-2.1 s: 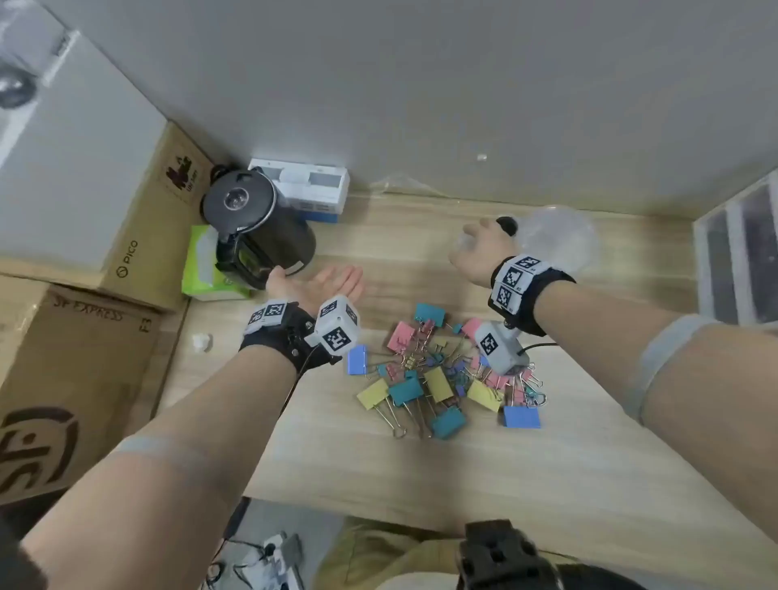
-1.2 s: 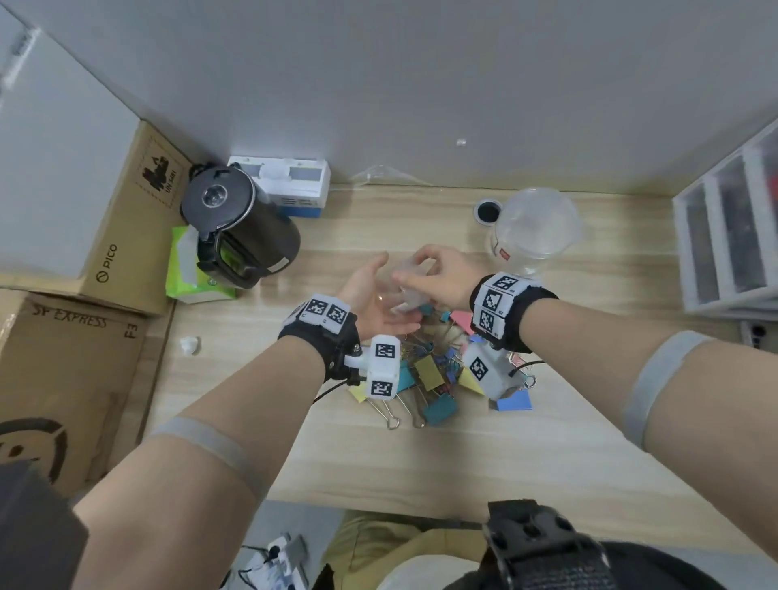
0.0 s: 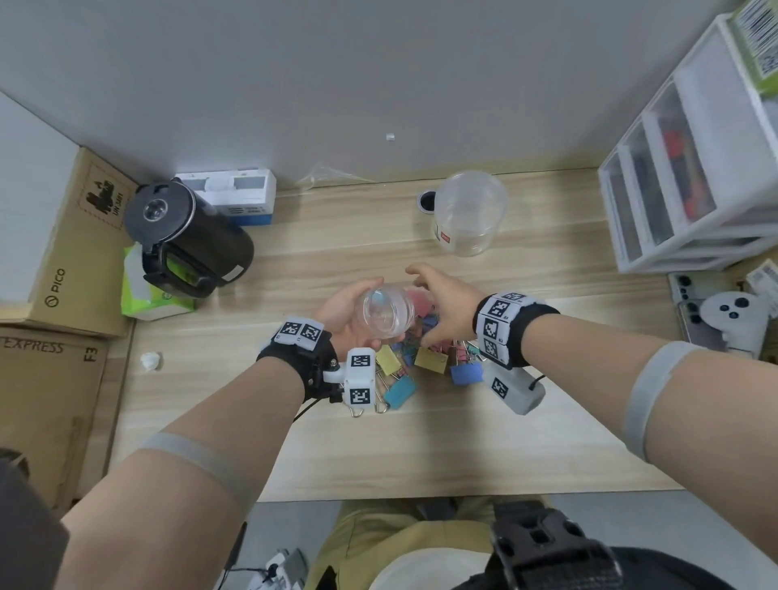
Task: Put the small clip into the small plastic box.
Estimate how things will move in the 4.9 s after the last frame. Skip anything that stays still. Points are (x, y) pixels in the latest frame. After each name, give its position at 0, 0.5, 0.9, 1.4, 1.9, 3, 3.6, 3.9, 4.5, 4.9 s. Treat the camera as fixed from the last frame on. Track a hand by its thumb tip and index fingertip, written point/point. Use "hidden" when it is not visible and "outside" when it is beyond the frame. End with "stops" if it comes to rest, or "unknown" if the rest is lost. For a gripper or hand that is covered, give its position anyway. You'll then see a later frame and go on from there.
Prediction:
small clear plastic box: (387, 311) (392, 328) (401, 326) (403, 324) (398, 324) stops
left hand: (389, 282)/(408, 306) (398, 298)/(408, 321) (408, 297)/(420, 321) (413, 293)/(424, 320) (407, 292)/(416, 318) (394, 294)/(404, 319) (401, 295)/(410, 322) stops
right hand: (420, 347)/(409, 271) (473, 361)/(469, 316) (458, 358)/(453, 318) (476, 337)/(464, 318) (482, 334)/(471, 329) (455, 355)/(459, 345) (464, 360)/(460, 357) (477, 336)/(479, 334) (470, 308)/(467, 313) (473, 305)/(461, 299)

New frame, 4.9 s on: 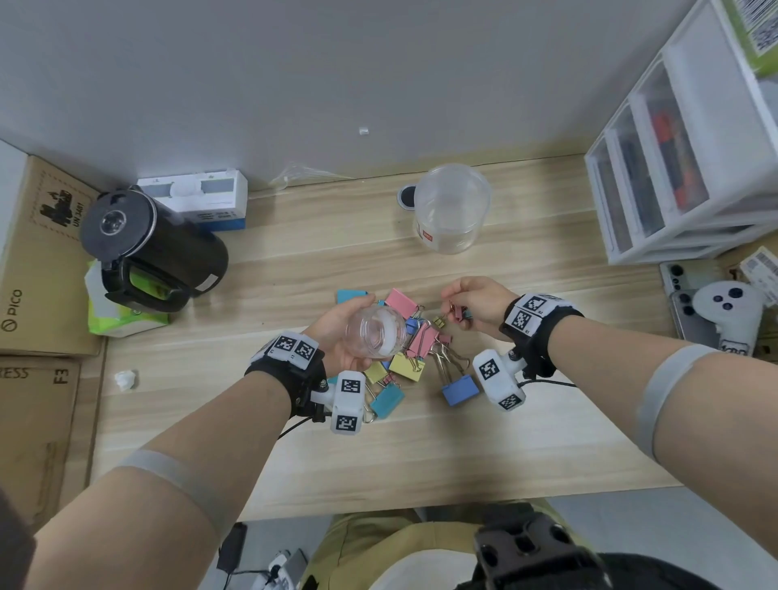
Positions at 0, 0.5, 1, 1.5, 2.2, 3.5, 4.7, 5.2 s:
small clear plastic box: (376, 332) (374, 333) (373, 332) (370, 333) (368, 322) (342, 339) (327, 331) (327, 334)
bunch of small colored binder clips: (461, 314) (438, 322) (427, 314) (431, 313) (383, 299) (344, 340) (330, 332) (329, 335)
left hand: (382, 300)/(392, 327) (380, 301)/(391, 328) (379, 299)/(389, 327) (372, 304)/(388, 329) (369, 290)/(394, 317) (339, 313)/(364, 324) (319, 305)/(352, 317) (319, 308)/(350, 316)
right hand: (459, 307)/(446, 301) (442, 335)/(430, 317) (440, 323)/(437, 312) (436, 323)/(436, 316) (374, 313)/(369, 309) (434, 341)/(437, 335) (380, 360)/(380, 330) (376, 360)/(377, 329)

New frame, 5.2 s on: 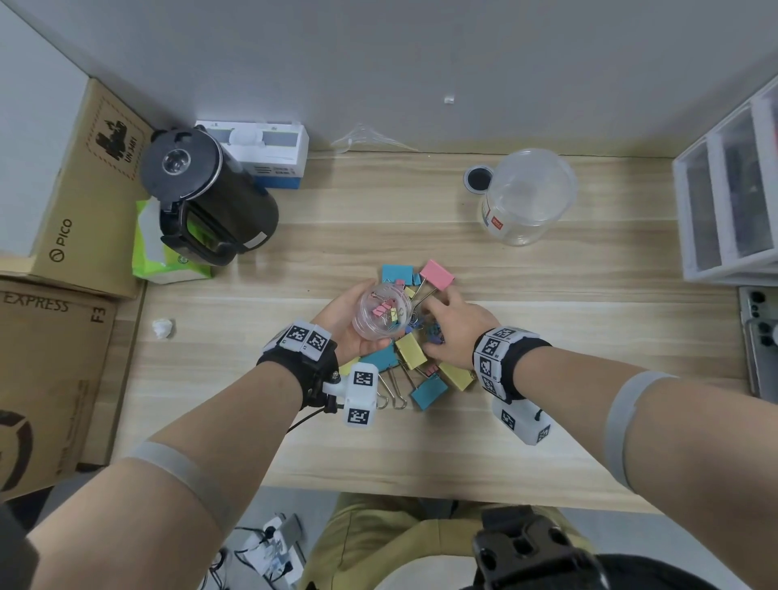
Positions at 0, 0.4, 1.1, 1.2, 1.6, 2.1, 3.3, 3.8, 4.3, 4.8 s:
small clear plastic box: (382, 311) (384, 311) (385, 312) (386, 309) (394, 311) (386, 311) (366, 317) (365, 318) (371, 317) (379, 308)
bunch of small colored binder clips: (384, 313) (386, 313) (388, 313) (389, 310) (387, 311) (386, 312) (367, 317) (367, 318) (373, 317) hidden
left hand: (377, 283)/(408, 295) (378, 282)/(409, 298) (381, 282)/(405, 304) (379, 280)/(403, 301) (390, 279)/(413, 299) (380, 283)/(408, 295) (358, 288)/(388, 306) (358, 290)/(387, 307) (365, 289)/(390, 310) (380, 282)/(398, 304)
right hand: (425, 345)/(428, 313) (441, 333)/(428, 320) (441, 308)/(438, 303) (432, 299)/(430, 296) (422, 318)/(399, 308) (469, 321)/(449, 306) (451, 343)/(435, 343) (433, 352)/(414, 344) (441, 339)/(421, 335) (400, 297)/(399, 283)

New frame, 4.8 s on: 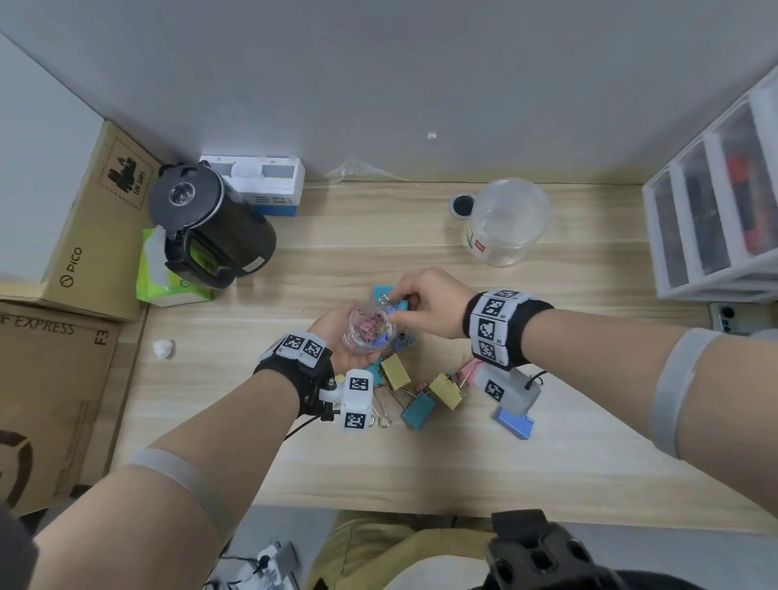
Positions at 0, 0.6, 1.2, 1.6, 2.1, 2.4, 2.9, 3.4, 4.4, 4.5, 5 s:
small clear plastic box: (370, 327) (351, 331) (335, 334) (328, 332) (327, 331) (329, 336) (336, 340) (345, 339) (308, 353) (305, 353) (311, 347)
bunch of small blue binder clips: hidden hidden hidden hidden (400, 346) (398, 350) (412, 352) (380, 322) (314, 360) (312, 361) hidden
left hand: (370, 303)/(387, 323) (342, 307)/(370, 325) (325, 309)/(355, 326) (317, 308)/(347, 326) (316, 308)/(348, 324) (318, 311)/(349, 331) (326, 315)/(354, 334) (337, 316)/(361, 335) (300, 330)/(327, 349) (300, 330)/(326, 348) (306, 325)/(332, 343)
right hand: (388, 316)/(388, 303) (411, 321)/(407, 317) (400, 337)/(406, 332) (387, 300)/(392, 296) (409, 351)/(391, 340) (401, 358)/(381, 338) (409, 361)/(409, 345) (381, 333)/(372, 317) (370, 358)/(373, 348) (373, 359)/(371, 348) (372, 352)/(372, 350)

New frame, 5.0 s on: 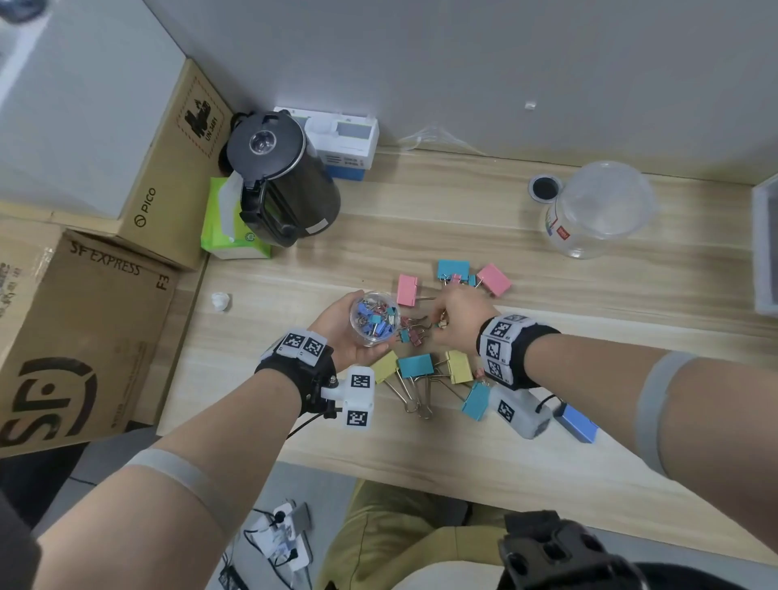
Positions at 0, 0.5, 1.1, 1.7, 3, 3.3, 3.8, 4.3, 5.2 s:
small clear plastic box: (374, 317) (371, 322) (353, 325) (354, 328) (363, 324) (353, 323) (360, 320) (381, 311) (393, 314)
left hand: (373, 295)/(395, 317) (374, 292)/(392, 313) (350, 304)/(373, 323) (349, 307)/(372, 325) (363, 297)/(382, 314) (343, 299)/(369, 318) (357, 293)/(380, 319) (380, 284)/(402, 310) (392, 289)/(412, 315)
right hand: (436, 331)/(435, 329) (367, 313)/(368, 303) (417, 346)/(400, 342) (422, 347)/(416, 346) (366, 320)/(363, 309) (406, 293)/(400, 293) (406, 309)/(392, 311) (382, 289)/(378, 286) (478, 312)/(482, 299)

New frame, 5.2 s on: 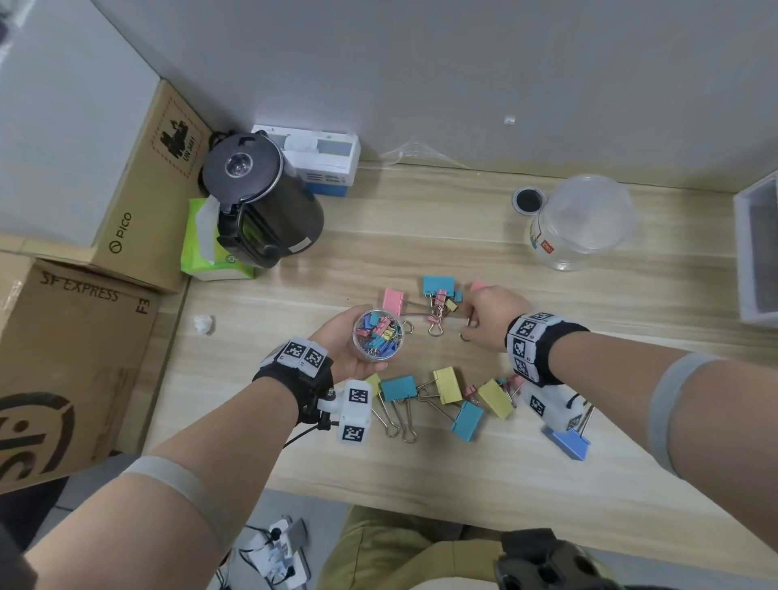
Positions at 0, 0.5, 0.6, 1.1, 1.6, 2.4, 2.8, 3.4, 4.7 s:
right hand: (465, 328)/(469, 315) (438, 320)/(450, 284) (441, 321)/(451, 291) (444, 322)/(444, 311) (466, 336)/(456, 333) (398, 318)/(404, 313) (432, 321)/(444, 314) (425, 336)/(421, 330) (421, 299)/(429, 299)

